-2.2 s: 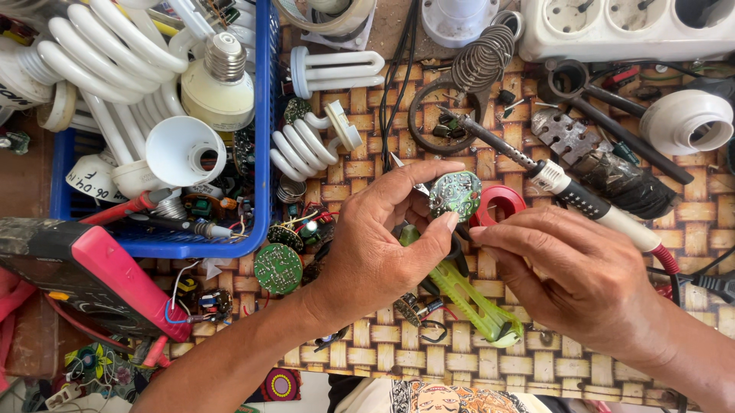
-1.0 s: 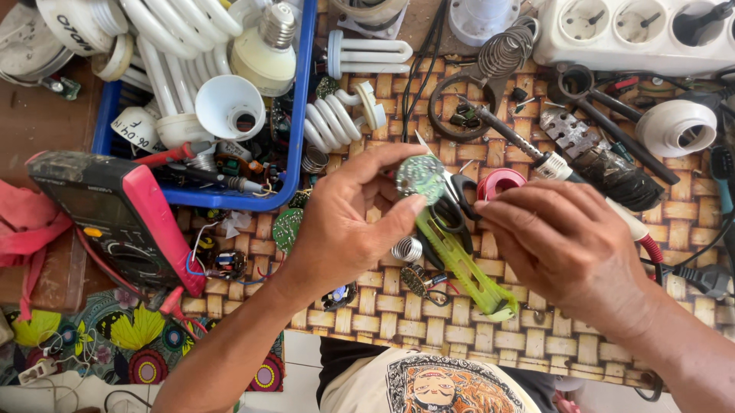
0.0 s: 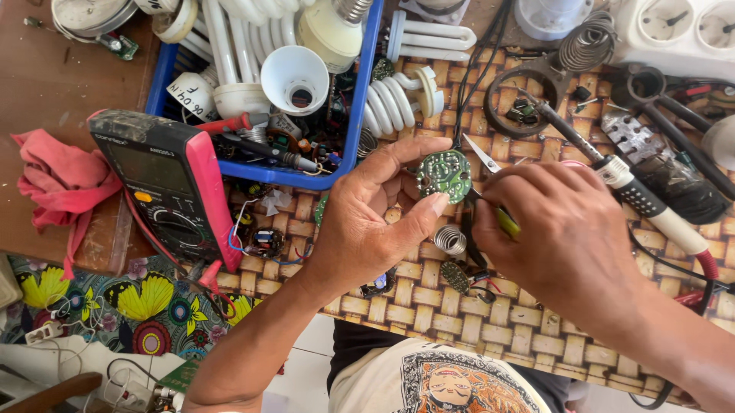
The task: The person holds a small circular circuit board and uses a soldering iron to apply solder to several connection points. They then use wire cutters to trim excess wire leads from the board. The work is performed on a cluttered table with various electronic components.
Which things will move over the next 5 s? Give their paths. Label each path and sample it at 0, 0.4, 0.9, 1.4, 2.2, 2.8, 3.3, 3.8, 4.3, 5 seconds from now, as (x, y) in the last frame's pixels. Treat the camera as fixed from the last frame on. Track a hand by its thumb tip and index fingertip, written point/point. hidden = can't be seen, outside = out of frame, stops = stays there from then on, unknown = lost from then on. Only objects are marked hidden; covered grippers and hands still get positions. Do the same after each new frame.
small round green circuit board: (443, 177) (447, 178) (470, 205) (473, 211) (472, 211) (473, 213) (472, 213) (478, 216) stops
yellow-green utility knife: (508, 224) (566, 257) (503, 219) (506, 222) hidden hidden hidden (559, 249) stops
left hand: (443, 202)/(447, 148) (445, 205)/(449, 150) (464, 227)/(478, 176) (477, 245)/(484, 184) (474, 242)/(479, 184) (476, 247)/(478, 188) (475, 248)/(477, 186) (479, 252)/(483, 190) stops
right hand: (476, 207)/(482, 196) (542, 235)/(543, 223) (519, 231)/(508, 196) (522, 226)/(511, 198) (518, 231)/(506, 197) (512, 230)/(504, 198) (515, 227)/(504, 197) (509, 238)/(517, 201) (500, 244)/(514, 207) (495, 247)/(517, 213)

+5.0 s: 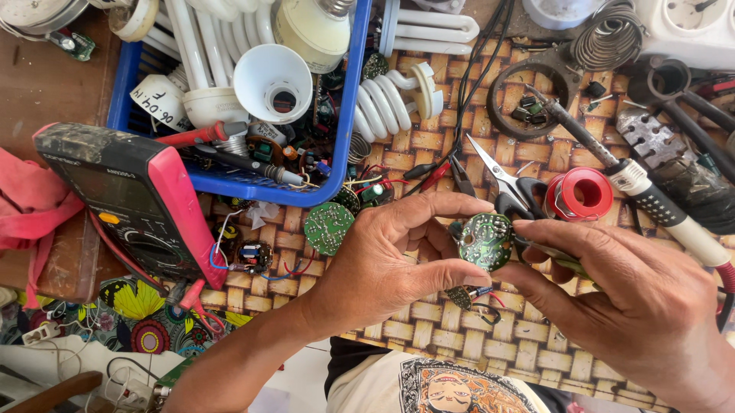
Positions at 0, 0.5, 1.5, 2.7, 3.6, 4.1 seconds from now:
yellow-green utility knife: (566, 263) (566, 263) (517, 238) (563, 288) stops
left hand: (480, 281)/(487, 211) (481, 281)/(488, 212) (484, 275)/(481, 212) (500, 285)/(480, 220) (503, 286)/(481, 228) (499, 284)/(481, 228)
right hand: (500, 267)/(526, 230) (502, 267)/(528, 232) (528, 260)/(510, 211) (518, 268)/(503, 222) stops

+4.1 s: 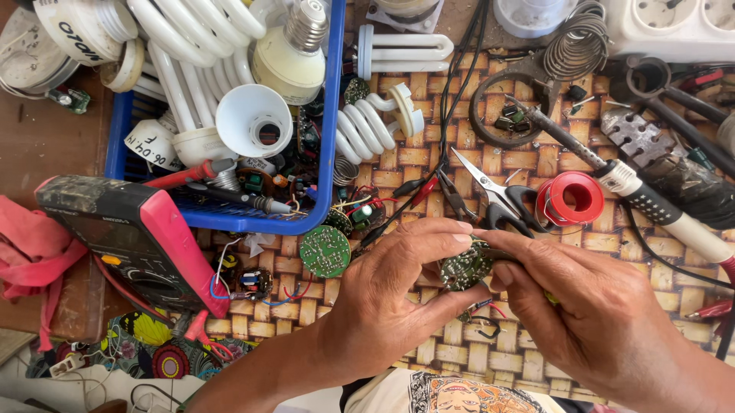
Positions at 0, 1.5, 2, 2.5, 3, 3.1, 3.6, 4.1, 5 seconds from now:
small round green circuit board: (465, 265) (465, 262) (465, 261) (465, 262) (466, 261) (466, 260) (465, 258) (464, 257) (450, 250)
yellow-green utility knife: (550, 297) (547, 294) (547, 293) (549, 295) (502, 249) (502, 248) (562, 278) (509, 248) (560, 280)
left hand: (486, 297)/(460, 244) (486, 297)/(459, 240) (486, 293)/(457, 239) (486, 292)/(461, 239) (484, 289)/(464, 241) (482, 289)/(462, 236) (477, 284)/(465, 233) (468, 280)/(473, 225) (462, 269)/(455, 212)
right hand: (507, 279)/(487, 235) (504, 275)/(485, 233) (502, 276)/(487, 233) (508, 274)/(490, 233) (506, 270)/(489, 235) (509, 272)/(489, 232) (524, 262)/(498, 222) (517, 272)/(495, 229) (512, 268)/(483, 231)

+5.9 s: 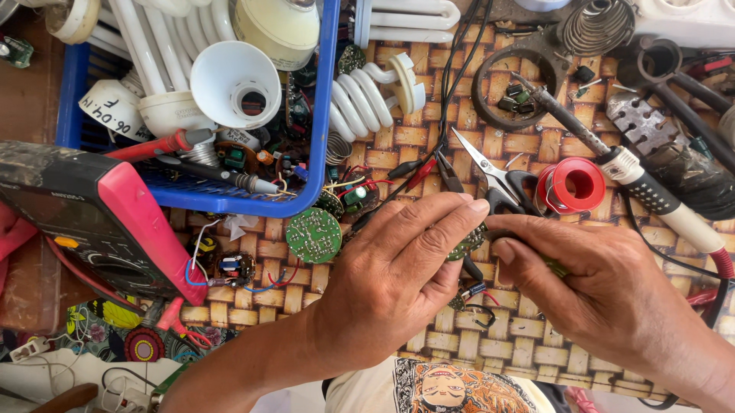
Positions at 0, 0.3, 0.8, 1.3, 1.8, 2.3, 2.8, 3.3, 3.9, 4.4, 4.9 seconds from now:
small round green circuit board: (465, 241) (463, 240) (465, 244) (463, 242) (457, 236) (460, 236) (457, 245) (455, 252) stops
yellow-green utility knife: (555, 267) (557, 262) (559, 263) (562, 263) (564, 264) (613, 244) (682, 217) (653, 214) (653, 208) (654, 208) (656, 202)
left hand: (450, 245)/(476, 208) (445, 244)/(474, 205) (443, 249)/(474, 210) (442, 253)/(473, 207) (443, 251)/(464, 202) (463, 257)/(464, 201) (447, 267)/(471, 205) (446, 278)/(470, 212) stops
right hand: (500, 254)/(479, 225) (509, 252)/(484, 223) (506, 248)/(480, 232) (508, 250)/(483, 235) (515, 250)/(489, 220) (530, 250)/(528, 230) (524, 262)/(504, 238) (513, 279)/(504, 257) (511, 273)/(498, 252) (511, 272)/(498, 250) (524, 281)/(497, 252)

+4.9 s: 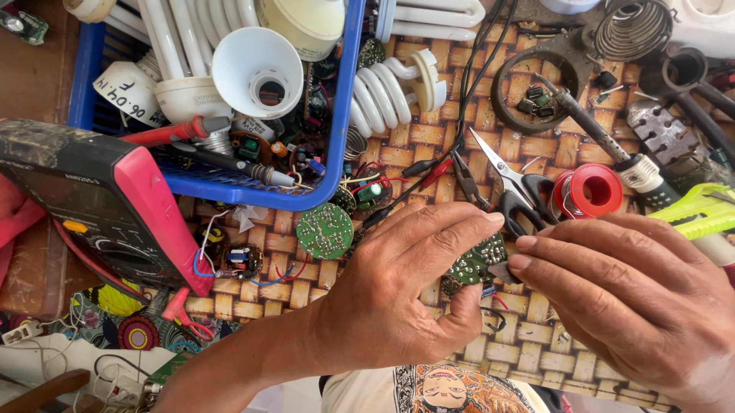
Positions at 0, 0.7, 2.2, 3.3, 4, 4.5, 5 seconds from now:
yellow-green utility knife: (687, 216) (695, 203) (701, 201) (720, 189) (716, 185) (711, 189) outside
left hand: (465, 280)/(492, 221) (473, 275)/(497, 220) (472, 272)/(500, 228) (472, 270)/(497, 221) (471, 267)/(498, 224) (471, 268)/(495, 221) (496, 265)/(482, 211)
right hand: (543, 289)/(515, 258) (556, 293)/(519, 257) (562, 310)/(520, 253) (580, 308)/(528, 254) (565, 294)/(523, 251) (562, 290)/(524, 250) (562, 254)/(550, 233)

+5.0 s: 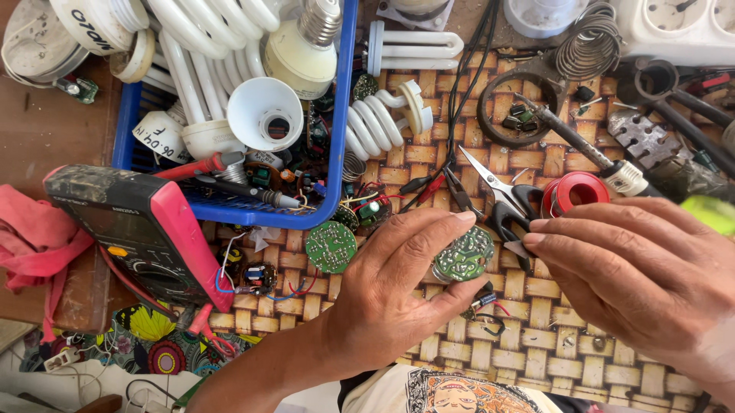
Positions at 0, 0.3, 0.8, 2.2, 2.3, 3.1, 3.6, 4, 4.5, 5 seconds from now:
small round green circuit board: (464, 254) (459, 250) (447, 229) (481, 282) (480, 281) (480, 278) (527, 196) (575, 141) (553, 179) (553, 181)
yellow-green utility knife: (706, 213) (520, 245) hidden (624, 402) (626, 403) (619, 392) (623, 305) (669, 276) (648, 298) (649, 299)
left hand: (484, 271)/(463, 222) (481, 272)/(457, 222) (469, 248)/(447, 209) (511, 284)/(487, 253) (510, 283)/(485, 252) (510, 278)/(486, 247) (551, 209)/(550, 157) (604, 158)/(605, 93) (582, 187)/(568, 137) (579, 187)/(568, 142)
right hand: (542, 258)/(529, 239) (537, 257)/(540, 242) (526, 261)/(533, 244) (518, 289)/(507, 256) (516, 286)/(506, 253) (509, 275)/(503, 252) (561, 192)/(556, 178) (619, 134)/(610, 117) (583, 170)/(585, 153) (589, 173)/(584, 158)

